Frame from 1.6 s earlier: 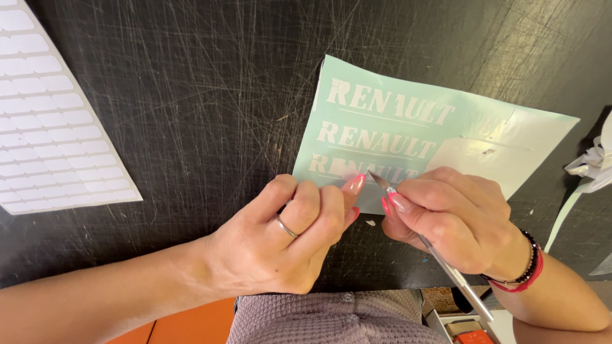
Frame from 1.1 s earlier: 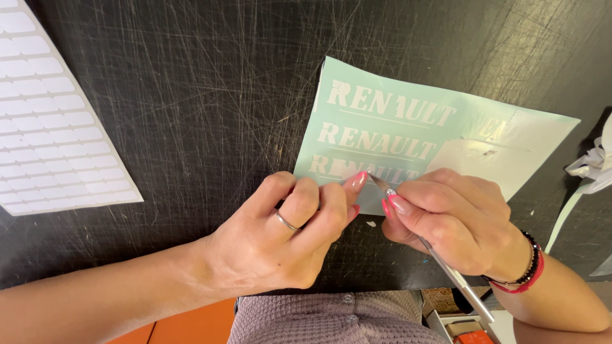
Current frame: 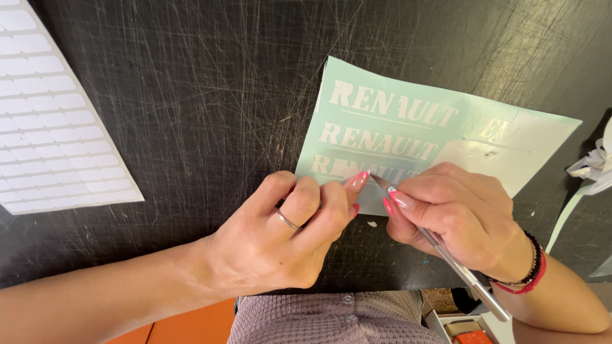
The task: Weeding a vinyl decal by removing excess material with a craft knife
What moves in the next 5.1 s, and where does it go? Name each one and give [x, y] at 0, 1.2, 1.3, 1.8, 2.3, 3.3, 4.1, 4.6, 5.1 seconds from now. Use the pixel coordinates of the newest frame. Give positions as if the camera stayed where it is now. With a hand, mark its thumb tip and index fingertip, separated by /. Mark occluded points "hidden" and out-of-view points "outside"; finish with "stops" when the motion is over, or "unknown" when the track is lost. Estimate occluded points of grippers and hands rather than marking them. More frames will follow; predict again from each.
silver craft knife: [436, 245] [428, 248] [429, 250] [435, 252] [443, 268] [467, 305] [482, 296] [444, 267] [416, 261]
small white vinyl piece: [368, 171] [371, 175] [370, 176] [371, 180] [390, 203] [377, 286] [364, 309] [329, 229] [330, 216]
left hand: [363, 205]/[338, 191] [357, 188]/[342, 186] [359, 192]/[344, 186] [361, 213]/[345, 191] [362, 222]/[328, 212] [361, 290]/[378, 281] [359, 291]/[375, 286] [320, 225]/[321, 257] [309, 217]/[308, 250]
right hand: [390, 199]/[404, 199] [390, 201]/[406, 202] [390, 202]/[408, 205] [390, 205]/[409, 208] [408, 230]/[425, 227] [430, 283]/[430, 273] [451, 273]/[457, 251] [379, 236]/[390, 241] [375, 235]/[391, 238]

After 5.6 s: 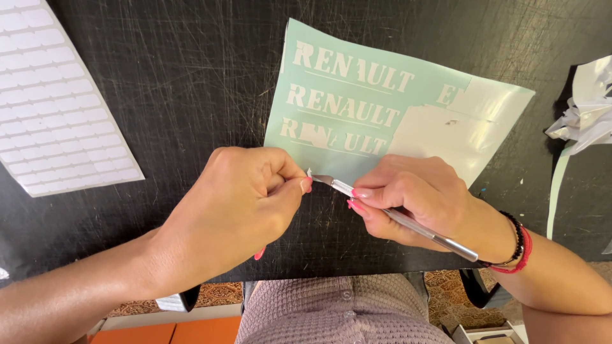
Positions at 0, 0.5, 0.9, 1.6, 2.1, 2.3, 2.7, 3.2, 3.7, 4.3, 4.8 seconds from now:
silver craft knife: [394, 215] [392, 215] [391, 216] [414, 216] outside outside outside [529, 281] [400, 276] [564, 213] outside
small white vinyl piece: [310, 174] [308, 174] [307, 173] [312, 173] [316, 166] [321, 150] [326, 141] [343, 165] [333, 180] [329, 161] [331, 167]
left hand: [297, 183]/[300, 214] [293, 186]/[299, 212] [294, 184]/[297, 213] [301, 189]/[301, 212] [306, 176]/[306, 184] [314, 167]/[307, 181] [314, 159]/[321, 156] [346, 176]/[297, 219] [322, 198]/[346, 197] [323, 181]/[338, 198] [326, 184]/[348, 182]
right hand: [356, 196]/[367, 197] [355, 191]/[365, 194] [356, 194]/[367, 197] [373, 192]/[407, 223] outside outside outside [492, 234]/[502, 227] [376, 251]/[385, 253] [566, 177]/[577, 174] outside

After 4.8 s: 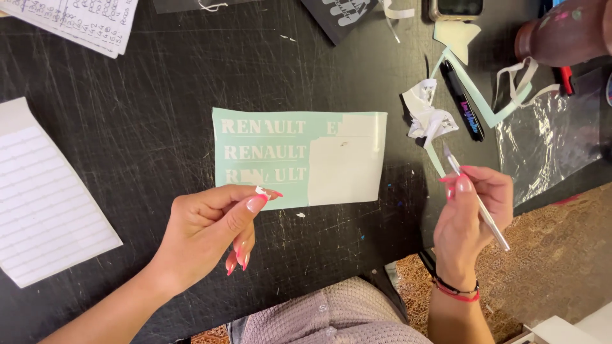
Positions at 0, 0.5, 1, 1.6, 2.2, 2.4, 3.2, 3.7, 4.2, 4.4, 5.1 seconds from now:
silver craft knife: [476, 199] [323, 222] [322, 215] [329, 211] [372, 199] [364, 215] [345, 230] [345, 232] [337, 230] stops
mint green Renault decal sheet: [299, 160] [299, 160] [299, 160] [299, 160] [304, 147] [301, 142] [317, 144] [314, 147] stops
small white vinyl piece: [260, 190] [247, 184] [241, 184] [262, 180] hidden hidden [294, 181] [294, 181] [286, 182] stops
left hand: [257, 201]/[277, 199] [247, 196]/[265, 193] [242, 196]/[266, 193] [241, 196]/[268, 174] [255, 202]/[238, 143] [248, 197]/[254, 171] [275, 213]/[270, 181] [276, 209]/[269, 173] [269, 204]/[265, 172] [267, 201]/[265, 173] [256, 189]/[272, 174]
right hand: [462, 177]/[465, 170] [298, 218]/[306, 218] [297, 212]/[309, 212] [306, 208]/[315, 206] [351, 191]/[350, 175] [348, 209]/[338, 191] [335, 224]/[331, 215] [336, 228]/[330, 217] [329, 229]/[321, 215] stops

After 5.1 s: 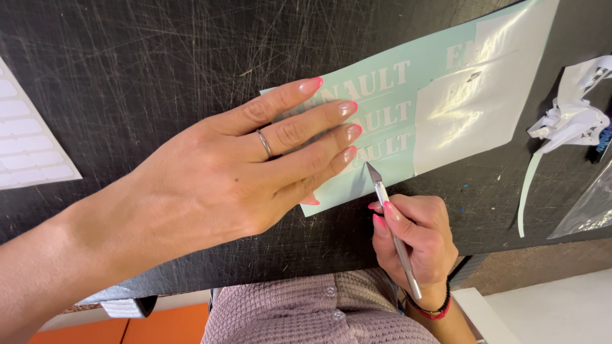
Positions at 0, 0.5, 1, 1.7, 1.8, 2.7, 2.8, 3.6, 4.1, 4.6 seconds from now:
silver craft knife: [394, 230] [395, 232] [398, 232] [398, 230] [398, 230] [395, 230] [395, 231] [408, 232] [401, 230] [402, 230]
mint green Renault decal sheet: [407, 110] [408, 109] [407, 109] [407, 109] [407, 110] [406, 111] [405, 112] [400, 128] stops
left hand: [320, 157]/[353, 141] [332, 200]/[346, 134] [331, 196]/[350, 132] [336, 194]/[346, 134] [335, 194]/[346, 133] [332, 215]/[362, 138] [329, 212]/[361, 140] [323, 173]/[349, 135] [323, 174]/[348, 135] [330, 215]/[356, 142]
right hand: [382, 218]/[385, 205] [382, 223]/[381, 204] [385, 222]/[386, 204] [387, 221]/[387, 206] [386, 220]/[385, 205] [382, 219]/[382, 203] [383, 220]/[382, 205] [382, 203]/[392, 205] [373, 198]/[386, 206] [374, 197]/[384, 203]

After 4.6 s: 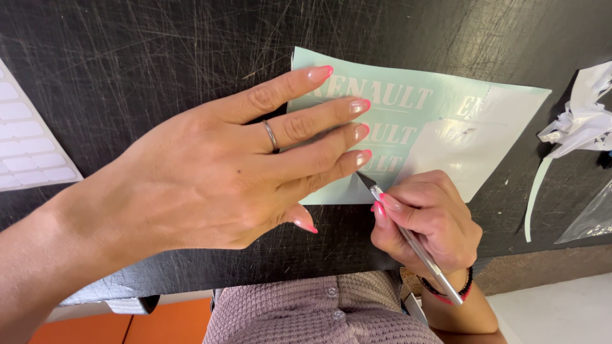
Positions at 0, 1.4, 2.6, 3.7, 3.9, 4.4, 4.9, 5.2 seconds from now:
silver craft knife: [408, 236] [394, 258] [382, 248] [384, 242] stops
left hand: [335, 222]/[363, 148] [332, 223]/[359, 164] [336, 219]/[376, 168] [349, 216]/[360, 140] stops
right hand: [380, 202]/[390, 208] [381, 236]/[382, 236] [370, 224]/[375, 224] stops

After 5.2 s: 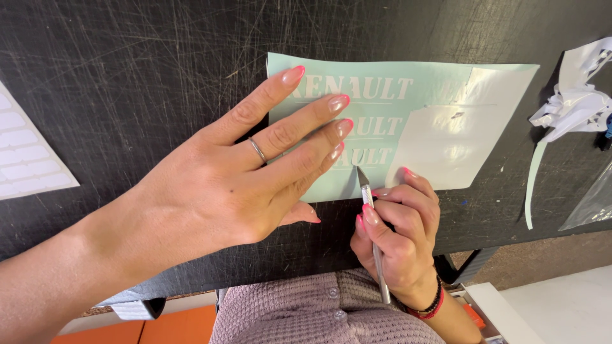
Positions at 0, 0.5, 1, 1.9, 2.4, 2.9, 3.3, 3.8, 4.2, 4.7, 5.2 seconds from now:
silver craft knife: [375, 234] [374, 235] [374, 236] [379, 236] [391, 239] [388, 239] [410, 240] [406, 240] [409, 240] [398, 217] [488, 231]
left hand: [337, 210]/[339, 133] [336, 210]/[341, 133] [335, 245]/[367, 142] [346, 196]/[349, 137] [340, 190]/[348, 147] [347, 224]/[362, 155] [337, 234]/[358, 158] [337, 220]/[355, 157] [341, 220]/[352, 149] [340, 207]/[352, 141] [341, 199]/[350, 152]
right hand: [365, 217]/[366, 214] [365, 218]/[367, 215] [363, 218]/[366, 214] [366, 218]/[370, 215] [379, 225]/[381, 216] [374, 220]/[374, 213] [401, 221]/[400, 218] [397, 220]/[394, 217] [398, 220]/[401, 216] [380, 201]/[389, 175] [470, 224]/[474, 201]

